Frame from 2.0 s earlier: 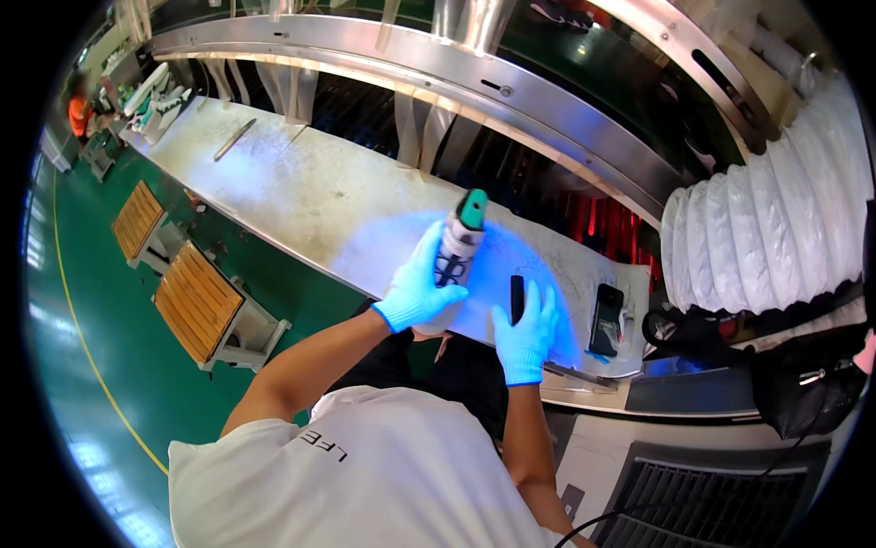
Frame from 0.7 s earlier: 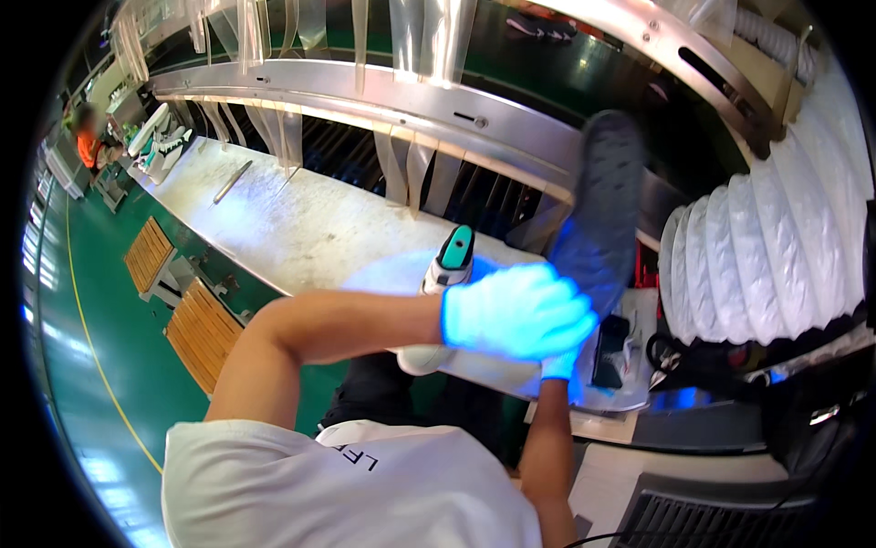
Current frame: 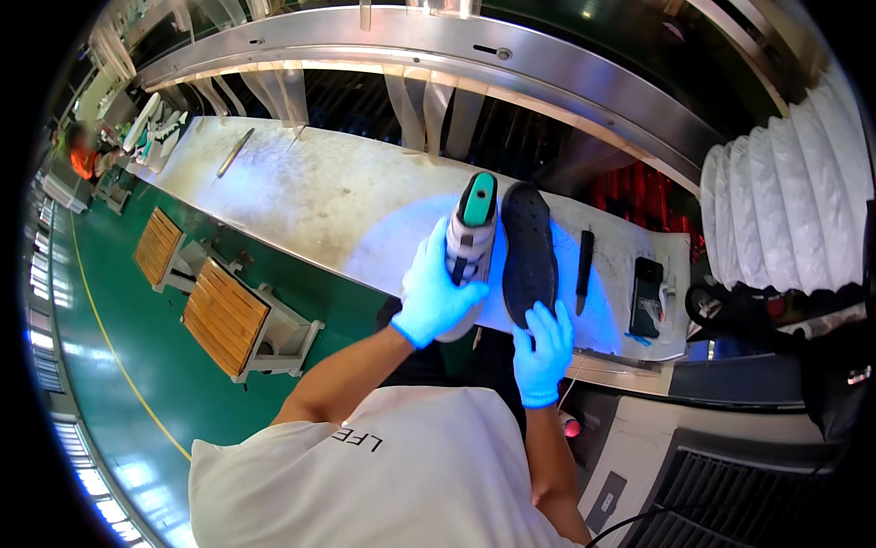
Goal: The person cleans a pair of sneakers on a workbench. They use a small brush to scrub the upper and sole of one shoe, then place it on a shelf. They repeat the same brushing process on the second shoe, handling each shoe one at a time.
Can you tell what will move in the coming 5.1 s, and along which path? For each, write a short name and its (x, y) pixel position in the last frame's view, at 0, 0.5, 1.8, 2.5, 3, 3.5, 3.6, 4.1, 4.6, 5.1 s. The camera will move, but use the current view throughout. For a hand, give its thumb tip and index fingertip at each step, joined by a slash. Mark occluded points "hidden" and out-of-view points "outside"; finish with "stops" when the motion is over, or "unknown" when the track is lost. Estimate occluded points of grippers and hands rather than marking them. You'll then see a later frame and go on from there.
white sneaker upper on a green last: (468, 253) (452, 281) (500, 315) (477, 343) (482, 340) (492, 333) (498, 327) (523, 315) (503, 297) (484, 290)
black shoe sole with pink tread: (528, 256) (516, 289) (513, 377) (481, 403) (484, 407) (477, 412) (478, 409) (484, 390) (457, 363) (442, 351)
left hand: (478, 287)/(447, 221) (449, 351)/(421, 290) (480, 380)/(487, 362) (482, 416)/(437, 403) (477, 416)/(452, 379) (454, 397)/(468, 365) (453, 390)/(463, 356) (462, 396)/(470, 343) (432, 370)/(443, 324) (422, 359)/(429, 309)
right hand: (516, 331)/(531, 314) (496, 357)/(529, 327) (525, 381)/(547, 354) (477, 407)/(503, 400) (478, 405)/(537, 378) (442, 400)/(496, 359) (432, 399)/(489, 349) (438, 381)/(501, 321) (415, 362)/(468, 309) (397, 354)/(458, 307)

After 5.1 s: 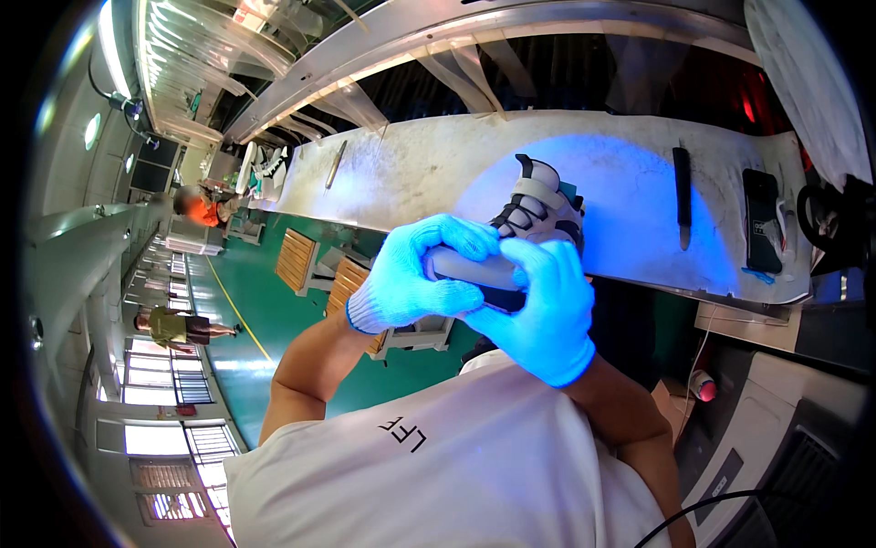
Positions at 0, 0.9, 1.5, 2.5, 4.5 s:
white sneaker upper on a green last: (520, 226) (530, 231) (520, 218) (512, 199) (518, 201)
black shoe sole with pink tread: (501, 297) (520, 298) (506, 270) (476, 249) (491, 254)
left hand: (476, 306)/(482, 256) (478, 306)/(492, 254) (479, 282)/(472, 228) (499, 242)/(472, 219) (520, 250)/(485, 218)
right hand: (462, 304)/(506, 249) (496, 307)/(540, 254) (490, 292)/(529, 229) (475, 265)/(499, 205) (495, 271)/(527, 211)

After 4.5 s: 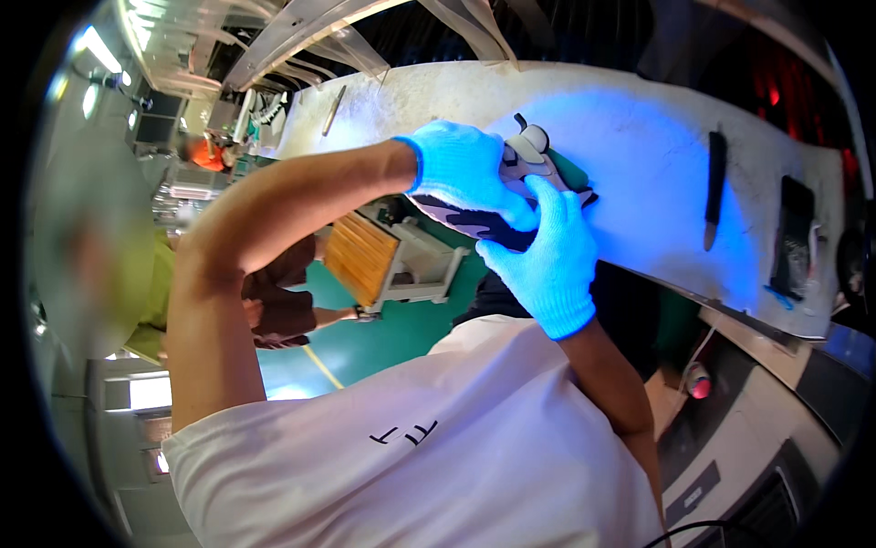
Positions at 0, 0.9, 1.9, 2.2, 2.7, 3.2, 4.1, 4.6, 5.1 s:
white sneaker upper on a green last: (520, 167) (600, 258) (553, 261) (579, 278) (593, 289) (583, 274) (580, 244) (636, 251) (601, 176)
black shoe sole with pink tread: (485, 226) (573, 323) (503, 272) (522, 283) (534, 291) (524, 284) (539, 253) (630, 367) (631, 268)
left hand: (518, 226)/(482, 182) (579, 344)/(564, 299) (498, 386)/(512, 375) (550, 428)/(568, 405) (561, 428)/(595, 412) (555, 423)/(591, 395) (536, 372)/(535, 340) (633, 346)/(670, 286) (623, 302)/(648, 245)
right hand: (488, 244)/(530, 180) (571, 397)/(671, 274) (479, 399)/(519, 338) (505, 415)/(553, 361) (532, 433)/(582, 391) (547, 423)/(589, 371) (508, 367)/(545, 295) (608, 412)/(662, 352) (626, 289)/(660, 247)

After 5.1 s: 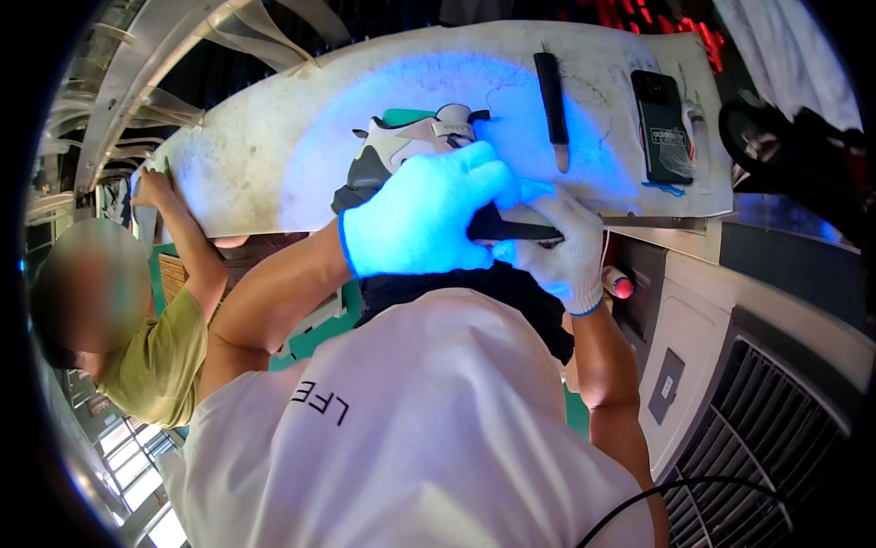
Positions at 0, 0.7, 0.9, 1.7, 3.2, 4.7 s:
white sneaker upper on a green last: (427, 144) (437, 156) (439, 152) (417, 138) (395, 211) (525, 182)
black shoe sole with pink tread: (490, 223) (465, 219) (459, 218) (458, 209) (485, 209) (603, 162)
left hand: (493, 260)/(499, 196) (436, 231)/(435, 199) (439, 232)/(440, 196) (433, 213)/(446, 157) (404, 259)/(403, 136) (496, 200)/(519, 124)
right hand: (494, 245)/(515, 191) (490, 250)/(516, 179) (476, 250)/(504, 175) (482, 188)/(504, 138) (519, 353)/(581, 75) (667, 224)/(624, 72)

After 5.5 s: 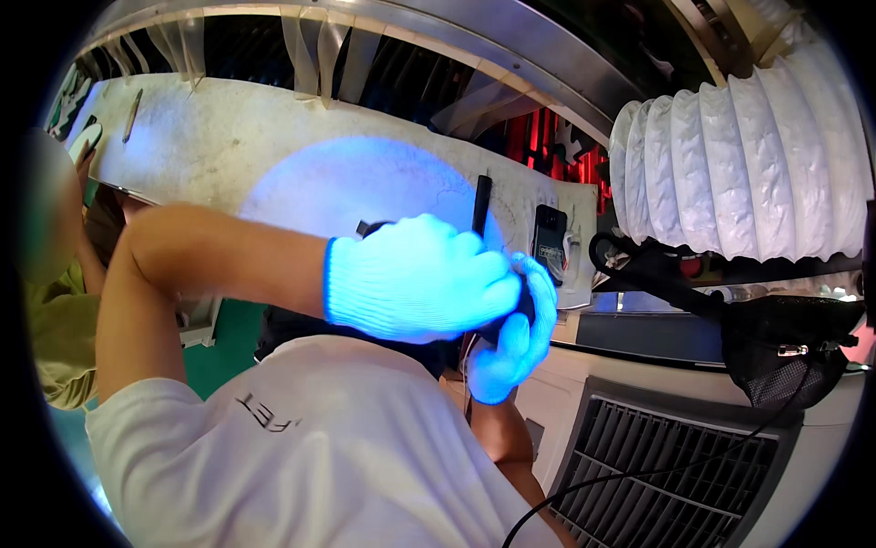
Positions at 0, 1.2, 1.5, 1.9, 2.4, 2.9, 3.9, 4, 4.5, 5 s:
white sneaker upper on a green last: (383, 233) (340, 216) (318, 233) (327, 232) (317, 220) (318, 230) (295, 230) (291, 230) (322, 216) (320, 206)
black shoe sole with pink tread: (509, 312) (334, 282) (322, 288) (322, 283) (312, 278) (307, 288) (305, 302) (302, 303) (324, 264) (322, 251)
black-handled scraper tool: (475, 203) (475, 203) (467, 190) (408, 234) (374, 246) (367, 255) (336, 275) (329, 268) (375, 211) (347, 193)
left hand: (465, 313)/(484, 287) (329, 318)/(314, 192) (292, 329)/(288, 199) (295, 317)/(308, 193) (317, 314)/(300, 190) (313, 309)/(312, 218) (317, 318)/(303, 226) (311, 317)/(299, 231) (310, 291)/(291, 205) (305, 273)/(296, 188)
right hand: (523, 318)/(536, 260) (462, 196)/(504, 177) (456, 193)/(481, 173) (445, 167)/(430, 175) (450, 172)/(412, 185) (452, 184)/(408, 198) (393, 172)/(362, 211) (392, 163)/(363, 200) (445, 146)/(419, 162) (419, 143)/(379, 166)

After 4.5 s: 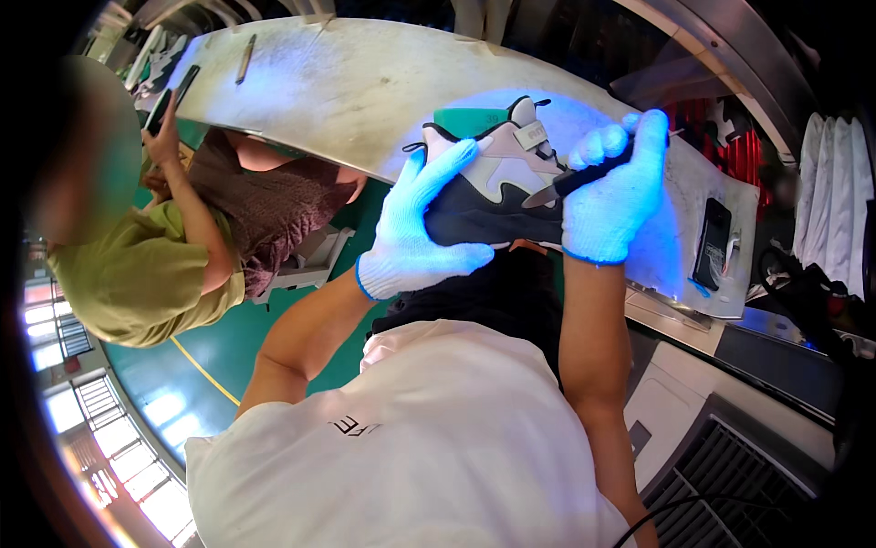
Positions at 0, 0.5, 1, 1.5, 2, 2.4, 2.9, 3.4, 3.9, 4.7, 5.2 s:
white sneaker upper on a green last: (509, 167) (502, 156) (494, 162) (522, 153) (521, 150) (515, 142) (532, 139) (612, 174) (558, 166) (571, 165) (571, 166)
black shoe sole with pink tread: (504, 223) (500, 208) (512, 218) (535, 196) (504, 204) (512, 189) (528, 190) (586, 220) (553, 222) (574, 219) (575, 218)
black-handled scraper tool: (589, 173) (583, 154) (571, 159) (687, 169) (553, 162) (651, 194) (643, 217) (639, 201) (640, 172) (635, 191) (628, 180)
left hand: (480, 252)/(471, 149) (476, 230)/(471, 131) (483, 216)/(445, 102) (505, 194)/(483, 109) (511, 187)/(533, 118) (489, 176)/(507, 108) (534, 174)/(561, 107) (549, 201)/(597, 102) (513, 227)/(561, 112) (563, 242)/(597, 123) (567, 238)/(596, 125)
right hand: (657, 115)/(629, 127) (640, 105)/(594, 121) (580, 108)/(557, 122) (730, 115)/(693, 95) (537, 190)/(544, 159) (652, 142)/(636, 148) (646, 177)/(637, 173) (644, 158)/(621, 145) (609, 149)/(605, 144) (694, 157)/(673, 144) (689, 147)/(676, 148)

